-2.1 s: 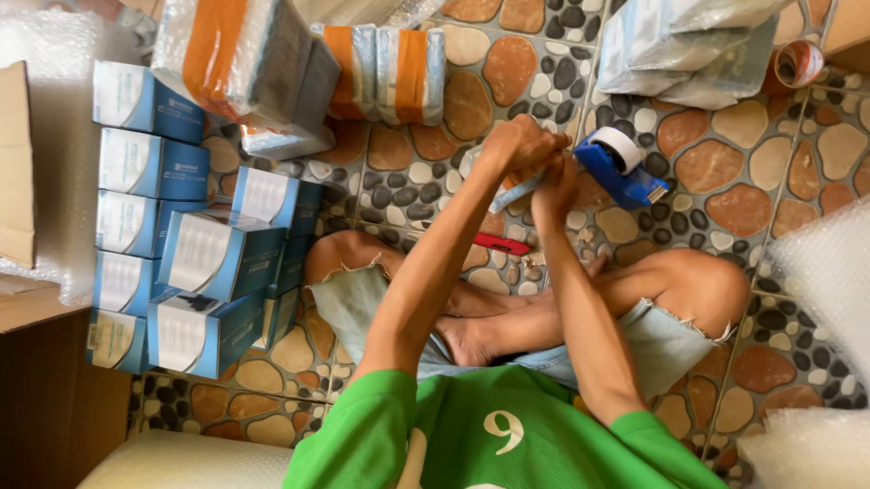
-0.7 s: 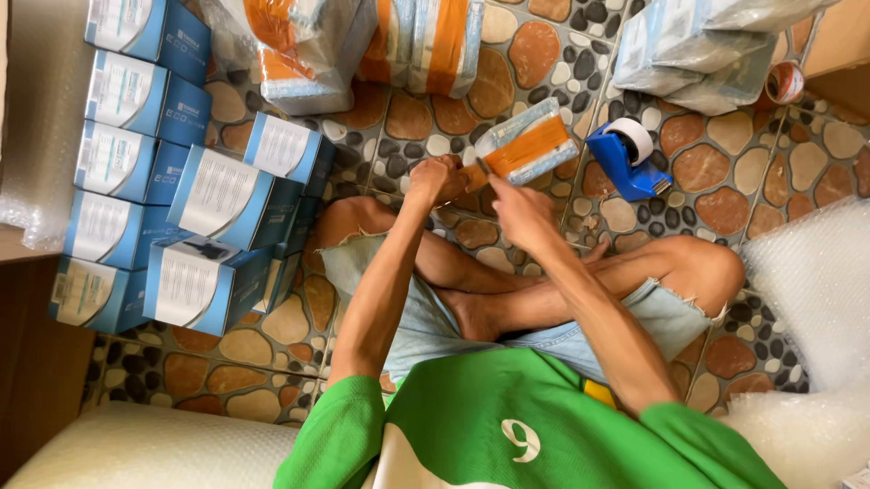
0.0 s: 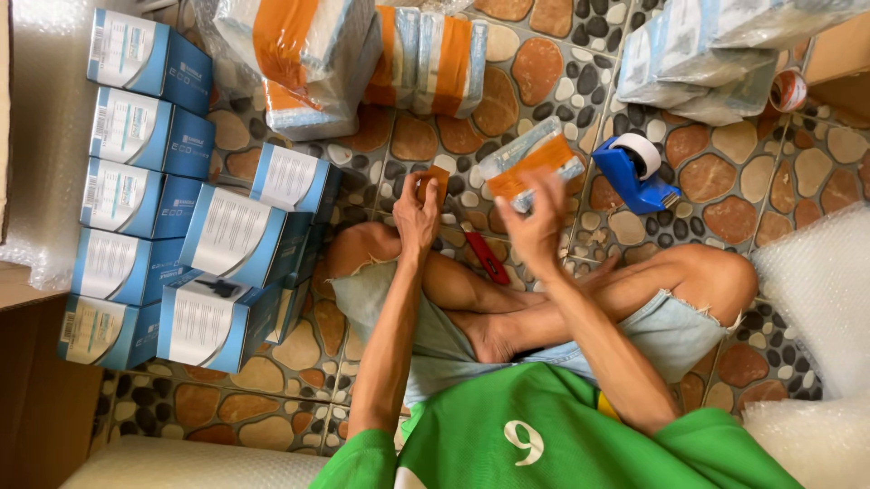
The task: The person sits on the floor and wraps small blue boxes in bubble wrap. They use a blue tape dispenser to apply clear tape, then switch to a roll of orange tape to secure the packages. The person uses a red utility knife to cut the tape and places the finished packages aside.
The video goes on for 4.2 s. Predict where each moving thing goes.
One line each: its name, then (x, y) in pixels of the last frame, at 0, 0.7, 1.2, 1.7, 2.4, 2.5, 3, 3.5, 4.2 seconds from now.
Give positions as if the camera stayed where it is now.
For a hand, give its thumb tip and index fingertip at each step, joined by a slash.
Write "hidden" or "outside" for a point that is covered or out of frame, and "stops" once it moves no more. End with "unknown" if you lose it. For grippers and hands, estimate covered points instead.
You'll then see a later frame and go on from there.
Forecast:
orange tape roll: (430, 185) (433, 181) (436, 181) (430, 194) (484, 223) (488, 222) (377, 189) (390, 193) (455, 209)
bubble-wrapped blue box: (531, 164) (465, 42) (423, 52) stops
bubble-wrapped blue box: (775, 19) (775, 19) outside (647, 66) (510, 179) (510, 179) (510, 179) (511, 186) (535, 182)
left hand: (430, 179)/(428, 173) (434, 177)/(433, 175) (436, 179)/(431, 176) (428, 194)/(426, 187) (494, 238)/(495, 216) (498, 235)/(502, 214) (394, 172)/(391, 170) (423, 171)/(422, 166) (502, 191)/(474, 189)
right hand: (500, 197)/(517, 175) (467, 110)/outside outside (618, 120)/(695, 44) (494, 225)/(496, 212) (499, 210)/(498, 219) (539, 162)/(538, 168) (533, 156)/(517, 170) (528, 143)/(524, 164)

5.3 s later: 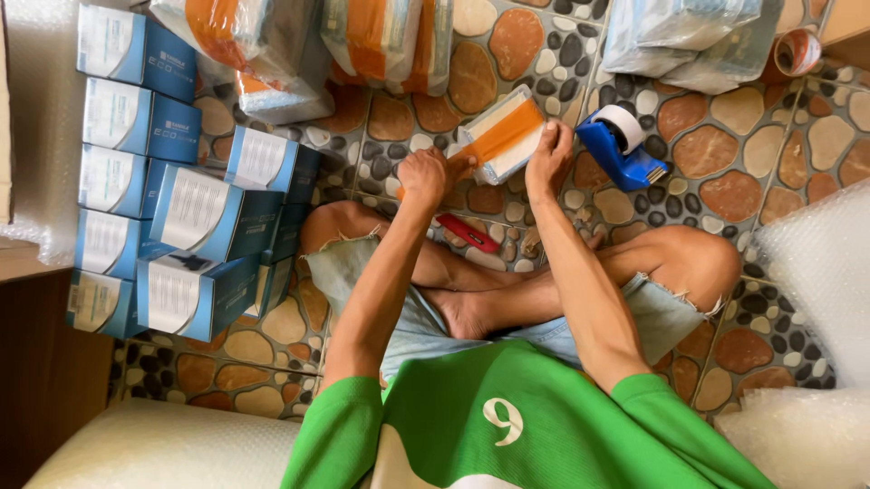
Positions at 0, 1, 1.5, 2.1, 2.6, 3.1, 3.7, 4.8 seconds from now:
orange tape roll: (413, 186) (441, 185) (387, 161) (394, 160) (394, 155) (394, 156) (408, 168) (393, 126)
red utility knife: (465, 231) (478, 192) (489, 232) stops
bubble-wrapped blue box: (506, 136) (498, 135) (498, 135) (497, 131) outside outside stops
bubble-wrapped blue box: (696, 19) (696, 19) (696, 19) (696, 19) (696, 19) outside (482, 117) (485, 141)
left hand: (463, 163)/(429, 156) (444, 157)/(438, 164) (391, 157)/(382, 150) (399, 157)/(390, 148) (400, 156)/(394, 150) (401, 156)/(394, 151) (409, 174)/(405, 155) (408, 128)/(403, 121)
right hand: (554, 123)/(551, 121) (479, 211)/(467, 189) (460, 173)/(466, 159) (477, 174)/(526, 108) (391, 41)/outside outside (501, 160)/(482, 93) (533, 119)/(533, 134)

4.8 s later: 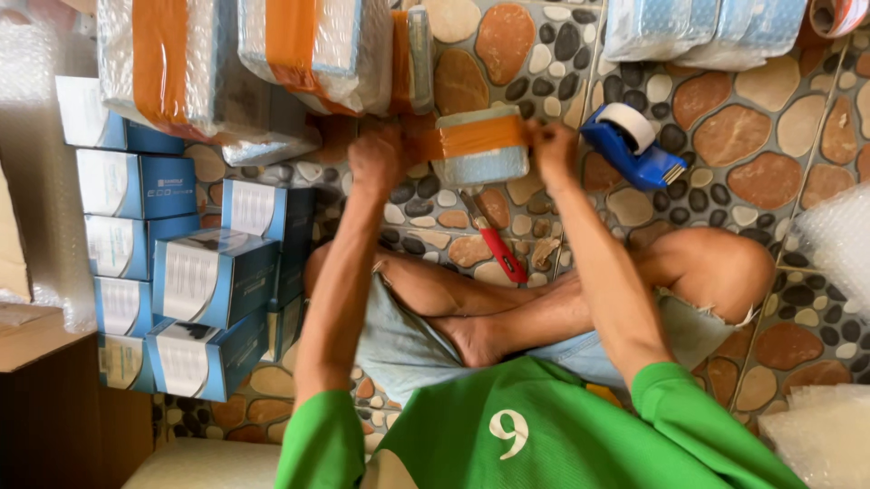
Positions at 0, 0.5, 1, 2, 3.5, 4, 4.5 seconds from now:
orange tape roll: (383, 147) (389, 162) (448, 154) (484, 138) (426, 189) (393, 187) (394, 188)
red utility knife: (498, 250) (498, 250) (498, 250) (498, 250) (465, 210) (486, 232) (486, 232)
bubble-wrapped blue box: (483, 147) (481, 144) (488, 169) (512, 148) (502, 143) (502, 143) (476, 64)
left hand: (398, 147)/(393, 140) (426, 150)/(420, 141) (480, 151)/(471, 130) (511, 116)/(502, 117) (425, 193)/(422, 185) (388, 187)/(388, 183) (389, 186)/(389, 182)
right hand: (530, 119)/(533, 133) (496, 124)/(523, 113) (510, 128)/(504, 140) (558, 122)/(549, 116) (461, 225)/(454, 201) (478, 204)/(510, 188) (476, 120)/(481, 48)

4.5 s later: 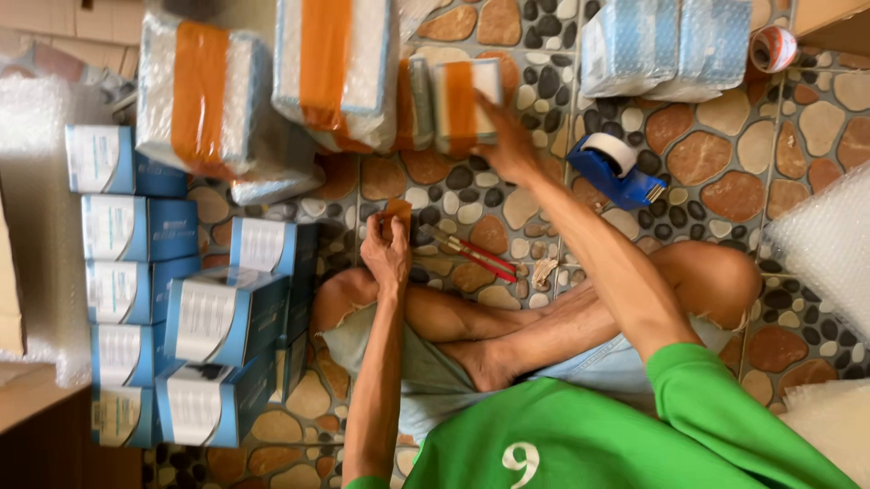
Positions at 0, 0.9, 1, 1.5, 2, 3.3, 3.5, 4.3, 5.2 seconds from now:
orange tape roll: (394, 219) (392, 223) (392, 222) (423, 240) (444, 256) (462, 206) (422, 219) (514, 174) (422, 236)
bubble-wrapped blue box: (631, 48) (579, 73) (576, 107) (469, 208) (481, 209) (504, 201) (484, 206) (507, 203) (510, 182)
left hand: (390, 216)/(388, 213) (390, 223)/(383, 219) (393, 225)/(386, 219) (428, 250)/(425, 232) (468, 263)/(467, 218) (488, 192)/(472, 185) (446, 198)/(435, 198) (548, 160)/(520, 163) (484, 206)/(439, 207)
right hand: (468, 153)/(470, 90) (560, 85)/(614, 60) (558, 133)/(610, 90) (502, 232)/(467, 187) (480, 227)/(488, 226) (514, 151)/(519, 162) (500, 159)/(498, 169) (553, 170)/(544, 162) (492, 274)/(491, 252)

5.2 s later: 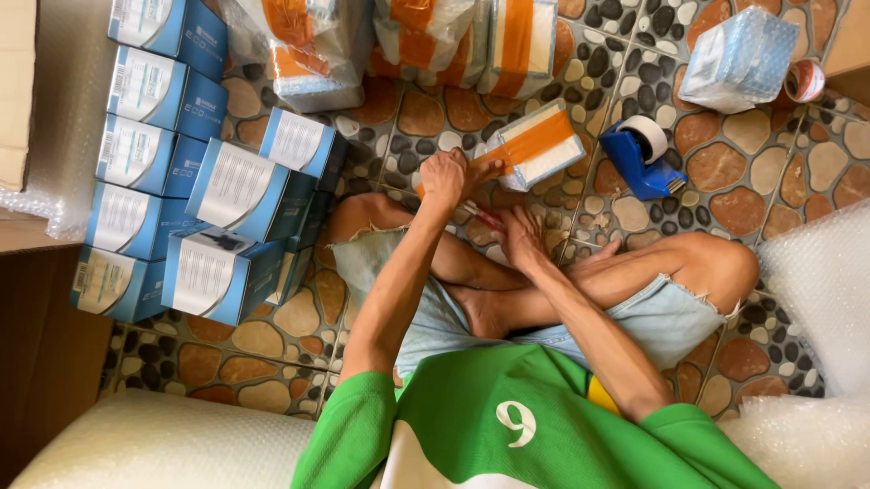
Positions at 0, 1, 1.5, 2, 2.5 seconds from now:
orange tape roll: (432, 185) (443, 169) (428, 162) stops
red utility knife: (488, 219) (484, 201) (481, 222) stops
bubble-wrapped blue box: (536, 145) (536, 145) (536, 145) (553, 123) (501, 17)
left hand: (500, 166)/(454, 162) (461, 169)/(447, 155) (436, 164)/(424, 154) (438, 156)/(423, 148) (433, 161)/(424, 155)
right hand: (492, 234)/(495, 214) (488, 219)/(492, 206) (493, 185)/(505, 166) (544, 159)/(596, 97) (497, 76)/outside

